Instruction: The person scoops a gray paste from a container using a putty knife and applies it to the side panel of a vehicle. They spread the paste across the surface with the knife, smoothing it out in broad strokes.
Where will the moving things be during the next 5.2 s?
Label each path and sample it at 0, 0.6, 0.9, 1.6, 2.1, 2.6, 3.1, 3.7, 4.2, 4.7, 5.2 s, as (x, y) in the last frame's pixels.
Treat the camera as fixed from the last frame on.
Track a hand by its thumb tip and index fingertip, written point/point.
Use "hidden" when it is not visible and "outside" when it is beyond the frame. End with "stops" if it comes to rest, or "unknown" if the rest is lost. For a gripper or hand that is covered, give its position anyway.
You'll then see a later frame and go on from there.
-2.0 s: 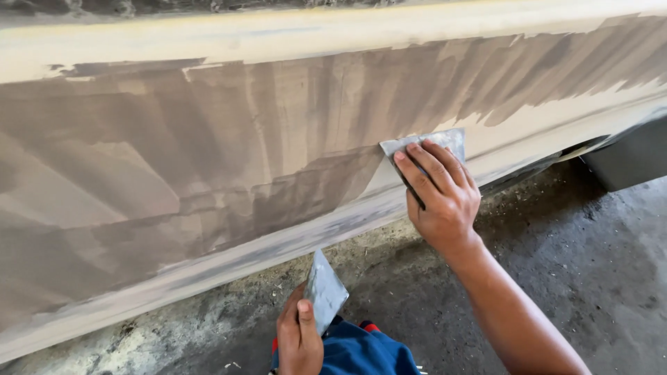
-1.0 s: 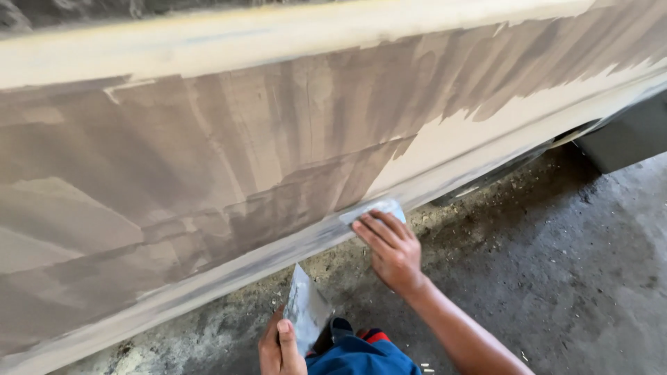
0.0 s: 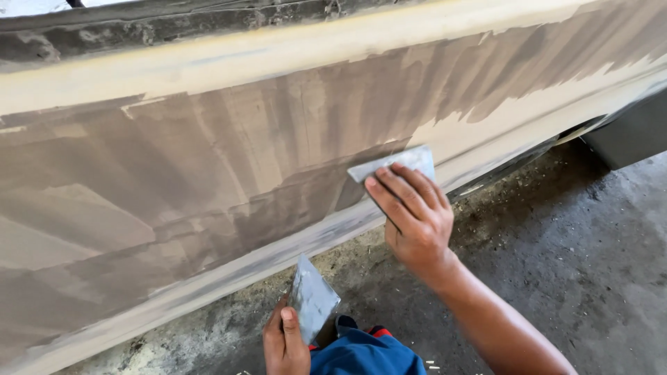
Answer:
metal putty knife with dark grip: (394, 173) (362, 217) (370, 219) (404, 177) (418, 165) (422, 153) (375, 215) (411, 159) (365, 214) (450, 132) (390, 200)
metal putty knife with dark grip: (312, 298) (299, 301) (299, 300) (317, 293) (316, 289) (313, 298) (313, 307) (312, 305) (309, 303) (313, 298) (318, 300)
left hand: (286, 301)/(290, 289) (272, 311)/(288, 322) (272, 313)/(286, 315) (288, 301)/(298, 322) (288, 295)/(302, 306) (289, 313)/(282, 303) (285, 318)/(289, 318) (288, 317)/(284, 314) (285, 316)/(281, 313) (286, 309)/(283, 307) (294, 308)/(291, 304)
right hand: (387, 192)/(367, 182) (354, 230)/(338, 219) (371, 236)/(352, 223) (391, 192)/(382, 180) (406, 184)/(391, 166) (404, 178)/(389, 161) (372, 239)/(352, 222) (396, 185)/(376, 162) (362, 231)/(342, 216) (439, 154)/(421, 134) (383, 213)/(366, 201)

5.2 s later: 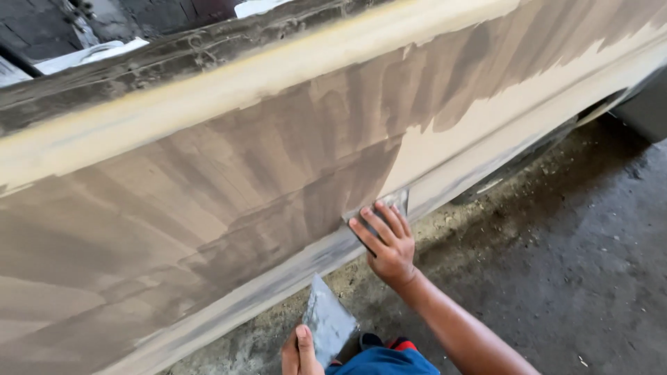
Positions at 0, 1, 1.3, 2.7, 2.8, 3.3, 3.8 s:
metal putty knife with dark grip: (377, 215) (369, 206) (363, 219) (370, 217) (365, 214) (361, 223) (364, 220)
left hand: (303, 331)/(301, 326) (293, 340)/(292, 336) (288, 339)/(290, 333) (290, 331)/(302, 353) (288, 332)/(301, 352) (286, 333)/(304, 347) (287, 331)/(303, 341)
right hand: (373, 229)/(352, 219) (364, 228)/(345, 215) (364, 234)/(347, 224) (363, 231)/(346, 220) (362, 235)/(343, 223) (354, 236)/(340, 225) (360, 239)/(348, 225)

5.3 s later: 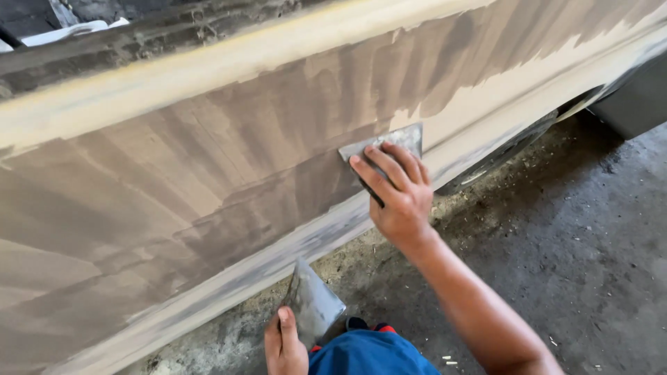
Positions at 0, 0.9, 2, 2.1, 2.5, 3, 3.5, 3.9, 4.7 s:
metal putty knife with dark grip: (382, 154) (367, 170) (389, 222) (394, 238) (371, 282) (360, 278) (353, 250) (382, 217) (398, 251)
metal putty knife with dark grip: (314, 302) (319, 288) (312, 261) (316, 261) (317, 272) (324, 274) (357, 322) (353, 282) (365, 271)
left hand: (284, 313)/(292, 313) (287, 290)/(302, 311) (283, 271)/(291, 270) (285, 268)/(295, 280) (290, 283)/(302, 304) (318, 293)/(322, 268) (331, 319)/(339, 320) (329, 302)/(346, 301) (337, 278)/(348, 269)
right hand: (371, 170)/(355, 156) (360, 189)/(341, 179) (397, 239)/(391, 218) (405, 242)/(403, 227) (381, 271)/(377, 260) (368, 265)/(364, 250) (363, 239)/(355, 225) (393, 205)/(382, 190) (420, 250)/(404, 238)

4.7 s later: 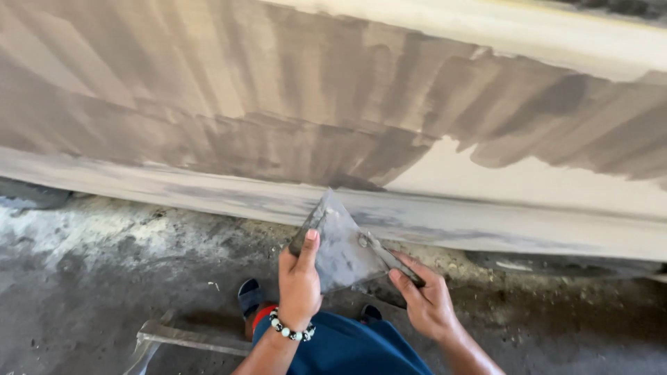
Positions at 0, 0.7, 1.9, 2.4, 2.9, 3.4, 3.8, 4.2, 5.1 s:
metal putty knife with dark grip: (381, 255) (402, 267) (474, 189) (493, 163) (473, 182) (431, 197) (507, 146) (496, 146) (509, 132)
metal putty knife with dark grip: (339, 244) (380, 252) (341, 243) (330, 241) (334, 250) (332, 246) (328, 247) (333, 246) (335, 244)
left hand: (313, 229)/(327, 232) (376, 271)/(377, 244) (324, 237)/(328, 249) (313, 235)/(316, 251) (318, 241)/(319, 259) (313, 238)/(317, 253) (309, 240)/(315, 254) (314, 238)/(319, 255) (315, 238)/(318, 256)
right hand: (398, 268)/(396, 250) (410, 259)/(411, 239) (443, 195)/(439, 176) (475, 185)/(465, 166) (449, 189)/(448, 170) (419, 210)/(417, 190) (476, 154)/(475, 134) (472, 165)/(465, 143) (486, 155)/(485, 123)

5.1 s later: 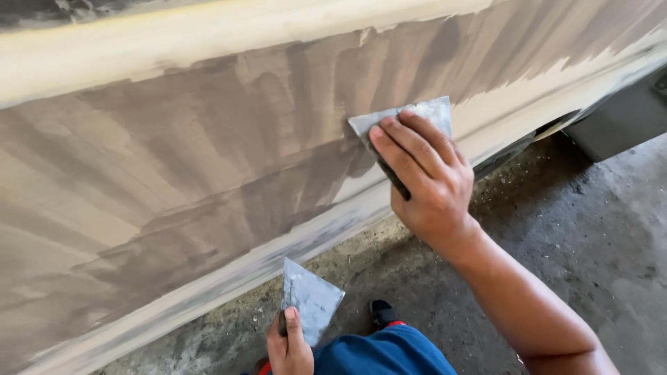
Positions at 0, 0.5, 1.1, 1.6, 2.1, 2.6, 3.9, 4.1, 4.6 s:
metal putty knife with dark grip: (402, 130) (388, 186) (378, 179) (360, 204) (354, 205) (382, 181) (420, 191) (392, 217) (405, 143)
metal putty knife with dark grip: (310, 300) (312, 305) (303, 309) (296, 308) (300, 306) (299, 308) (313, 300) (322, 313) (332, 307)
left hand: (288, 310)/(302, 324) (289, 315)/(301, 325) (278, 321)/(292, 322) (276, 320)/(289, 332) (279, 316)/(293, 328) (273, 323)/(287, 324) (297, 332)/(303, 336) (298, 321)/(307, 330) (303, 313)/(313, 337)
right hand: (395, 158)/(379, 134) (373, 204)/(361, 189) (374, 196)/(364, 181) (351, 221)/(340, 203) (348, 223)/(336, 206) (370, 197)/(363, 179) (399, 218)/(396, 196) (380, 244)/(369, 219) (416, 174)/(392, 145)

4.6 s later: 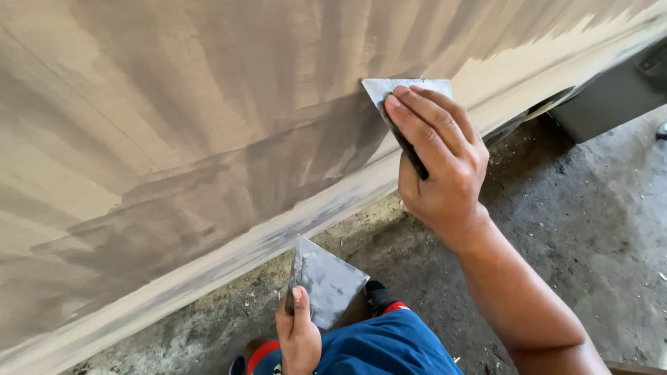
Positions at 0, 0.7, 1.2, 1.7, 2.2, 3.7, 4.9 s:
metal putty knife with dark grip: (406, 103) (347, 192) (351, 187) (355, 190) (372, 167) (344, 224) (307, 338)
metal putty knife with dark grip: (325, 281) (305, 283) (301, 289) (301, 290) (304, 285) (286, 303) outside
left hand: (296, 288)/(307, 311) (277, 297)/(292, 314) (275, 301)/(288, 319) (272, 299)/(288, 312) (276, 295)/(292, 309) (252, 317)/(264, 300) outside
right hand: (416, 137)/(393, 105) (355, 214)/(334, 196) (340, 209)/(333, 192) (353, 210)/(339, 195) (380, 186)/(362, 169) (354, 211)/(348, 197) (292, 339)/(281, 332)

